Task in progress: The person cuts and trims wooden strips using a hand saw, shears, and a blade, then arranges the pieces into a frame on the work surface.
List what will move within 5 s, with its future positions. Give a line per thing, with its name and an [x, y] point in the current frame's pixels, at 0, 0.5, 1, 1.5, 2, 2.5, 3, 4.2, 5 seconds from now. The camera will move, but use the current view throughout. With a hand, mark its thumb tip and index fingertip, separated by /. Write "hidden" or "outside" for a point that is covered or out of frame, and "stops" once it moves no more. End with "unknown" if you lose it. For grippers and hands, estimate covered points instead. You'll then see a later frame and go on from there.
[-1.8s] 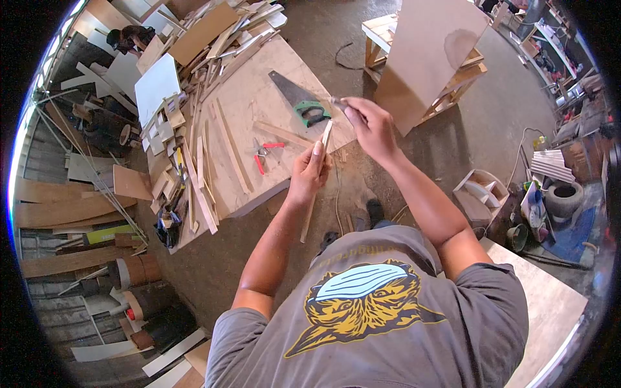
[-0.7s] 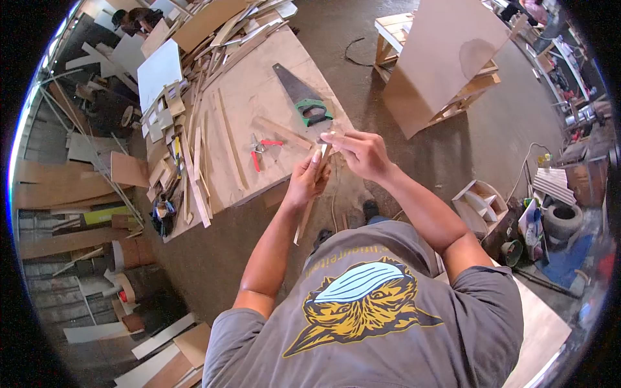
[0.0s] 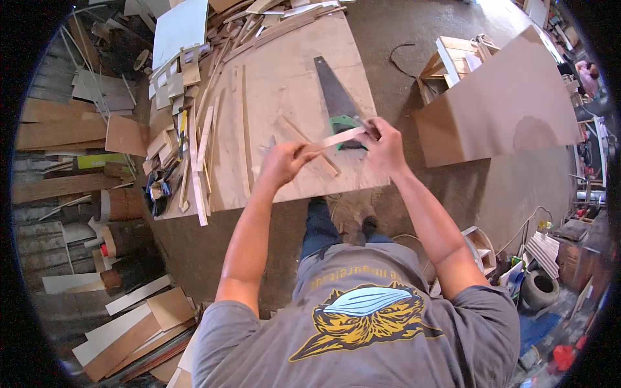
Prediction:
hand saw with green handle: [338, 103] [338, 103] [338, 103] [338, 103] [337, 107] [367, 113] [417, 131] [353, 106] [354, 112]
thin wooden strip: [325, 144] [280, 82] [276, 62] stops
thin wooden strip: [310, 144] [310, 144] [310, 144] [310, 144] [311, 143] [335, 143] [358, 144] [300, 177] [310, 166]
small brown blade tool: [367, 127] [319, 67] [309, 57] [296, 92] stops
left hand: [315, 156]/[306, 149] [255, 88]/[248, 82] [255, 72]/[247, 62] [281, 114]/[276, 118] [306, 122]/[298, 129] [341, 123]/[335, 123] [369, 123]/[361, 122] [268, 179]/[273, 181] [281, 158]/[284, 160]
right hand: [357, 136]/[362, 125] [311, 71]/[318, 67] [302, 58]/[310, 58] [315, 108]/[324, 102] [351, 146]/[350, 136] [383, 145]/[390, 136] [424, 158]/[430, 154] [357, 160]/[356, 144] [351, 168]/[352, 159]

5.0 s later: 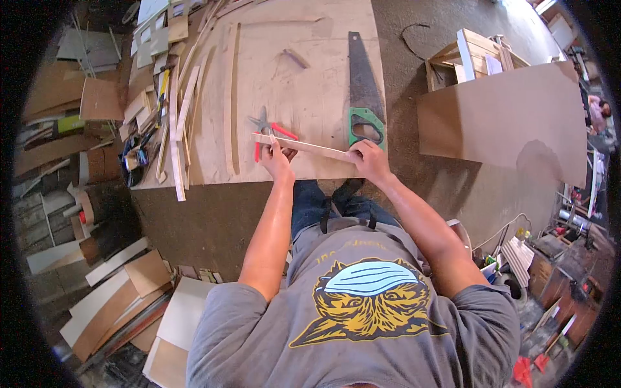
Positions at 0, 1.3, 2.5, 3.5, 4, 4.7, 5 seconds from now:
hand saw with green handle: [364, 95] [435, 135] [419, 137] [423, 133] [423, 127] [417, 130] [417, 122]
thin wooden strip: [304, 147] [376, 118] [379, 119] stops
left hand: [272, 136]/[275, 138] [386, 118]/[393, 109] stops
right hand: [351, 157]/[353, 147] [421, 168]/[429, 167] [401, 170]/[407, 170] [406, 162]/[413, 163] [406, 157]/[411, 157] [401, 154]/[406, 153] [399, 150]/[405, 153]

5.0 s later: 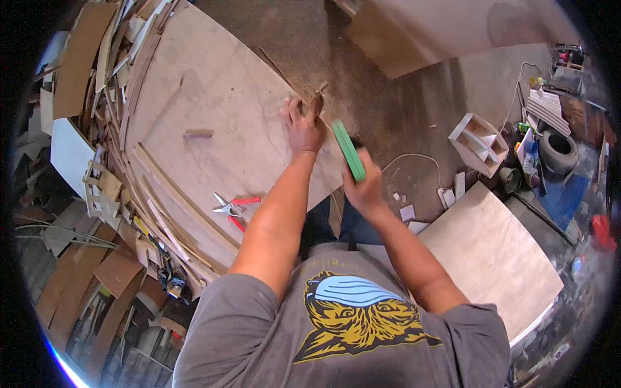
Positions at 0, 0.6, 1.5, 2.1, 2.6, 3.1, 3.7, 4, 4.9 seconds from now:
hand saw with green handle: [335, 124] [338, 128] [341, 128] [341, 129] [341, 130] [332, 110] [335, 112] [332, 107] [343, 118]
thin wooden strip: [312, 113] [313, 113] [314, 111] [314, 111] [314, 110] [314, 110] [314, 110] [314, 110] [292, 129]
left hand: [314, 116]/[320, 100] [314, 116]/[320, 99] [315, 117]/[320, 99] [316, 114]/[320, 99] [314, 116]/[319, 99] [315, 115]/[321, 100] [315, 118]/[320, 101] [315, 116]/[320, 99] [299, 113]/[293, 110]
right hand: [343, 163]/[351, 160] [348, 164]/[356, 165] [349, 160]/[357, 161] [349, 163]/[354, 163] [346, 163]/[354, 161] [344, 151]/[350, 148] [343, 154]/[351, 149] [343, 149]/[351, 145] [355, 187]/[361, 167]

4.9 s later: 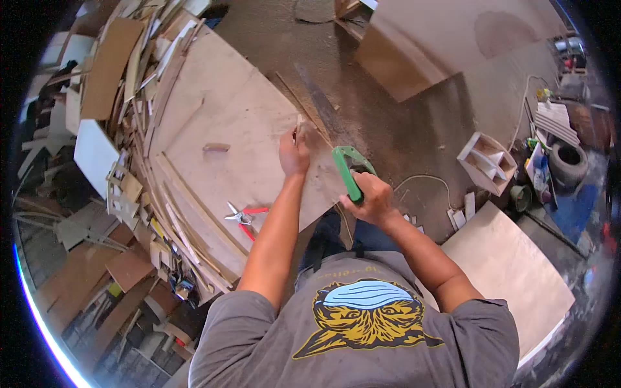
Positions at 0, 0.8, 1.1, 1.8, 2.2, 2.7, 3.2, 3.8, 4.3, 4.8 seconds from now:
hand saw with green handle: [336, 134] [263, 144] stops
red-handled shears: [242, 216] [242, 216] [242, 221] [279, 271] [361, 271] [387, 260] [396, 258] [389, 269] [401, 261] [426, 218]
thin wooden strip: [297, 145] [233, 256] [223, 265] [231, 268] [323, 266] [356, 250] [354, 247] [364, 250] [366, 240] [340, 213]
left hand: [303, 131]/[298, 129] [211, 236]/[214, 233] [203, 247]/[205, 243] [209, 268]/[238, 259] [291, 267]/[332, 254] [333, 251]/[368, 242] [333, 250]/[365, 246] [343, 249]/[372, 246] [349, 240]/[375, 235] [230, 195]/[267, 191]
right hand: [346, 194]/[351, 176] [259, 221]/[259, 198] [247, 235]/[242, 212] [273, 294]/[283, 271] [358, 297]/[381, 274] [383, 284]/[406, 264] [391, 280]/[415, 258] [382, 291]/[407, 270] [393, 278]/[414, 259] [405, 235]/[415, 223]

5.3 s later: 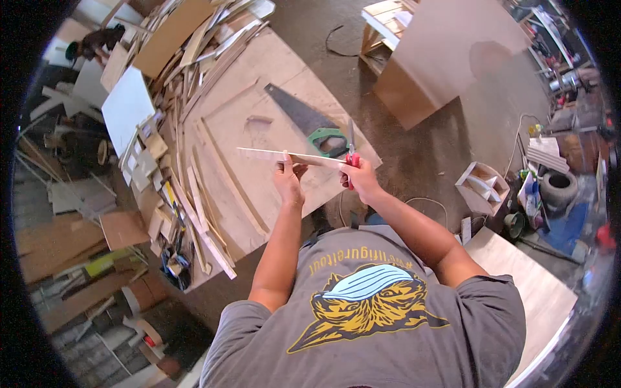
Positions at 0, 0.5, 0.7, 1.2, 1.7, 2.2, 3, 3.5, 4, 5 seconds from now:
hand saw with green handle: [307, 118] [307, 118] [307, 118] [342, 108] [401, 121] [393, 123] [387, 134] stops
red-handled shears: [352, 153] [298, 176] [303, 171] stops
thin wooden strip: [293, 158] [240, 171] [252, 164] [310, 135] [326, 123] [326, 122] stops
left hand: [284, 154]/[292, 158] [235, 167]/[240, 169] [245, 160]/[248, 162] [305, 128]/[306, 135] [326, 120]/[320, 132] [343, 110]/[328, 103] [338, 105]/[321, 102] stops
right hand: [340, 165]/[342, 166] [299, 186]/[305, 163] [307, 169]/[310, 148] [365, 129]/[369, 130] [414, 140]/[417, 144] [402, 146]/[406, 148] [400, 157]/[405, 156] [402, 161]/[407, 160] [401, 161]/[406, 161] [406, 160]/[411, 161]

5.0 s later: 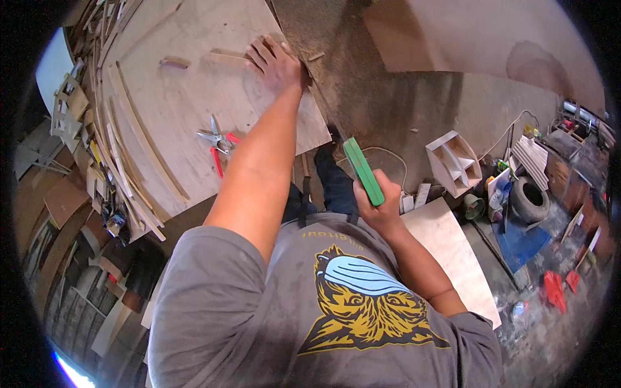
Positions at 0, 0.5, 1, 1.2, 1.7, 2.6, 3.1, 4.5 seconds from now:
hand saw with green handle: [343, 138] [342, 130] [340, 116] [352, 114] [342, 118] stops
right hand: [356, 181]/[363, 185] [355, 174]/[364, 178] [350, 157]/[359, 160] [363, 159]/[369, 162] [352, 162]/[359, 166] [352, 165]/[359, 167] [358, 169]/[364, 170] [356, 171]/[362, 174]

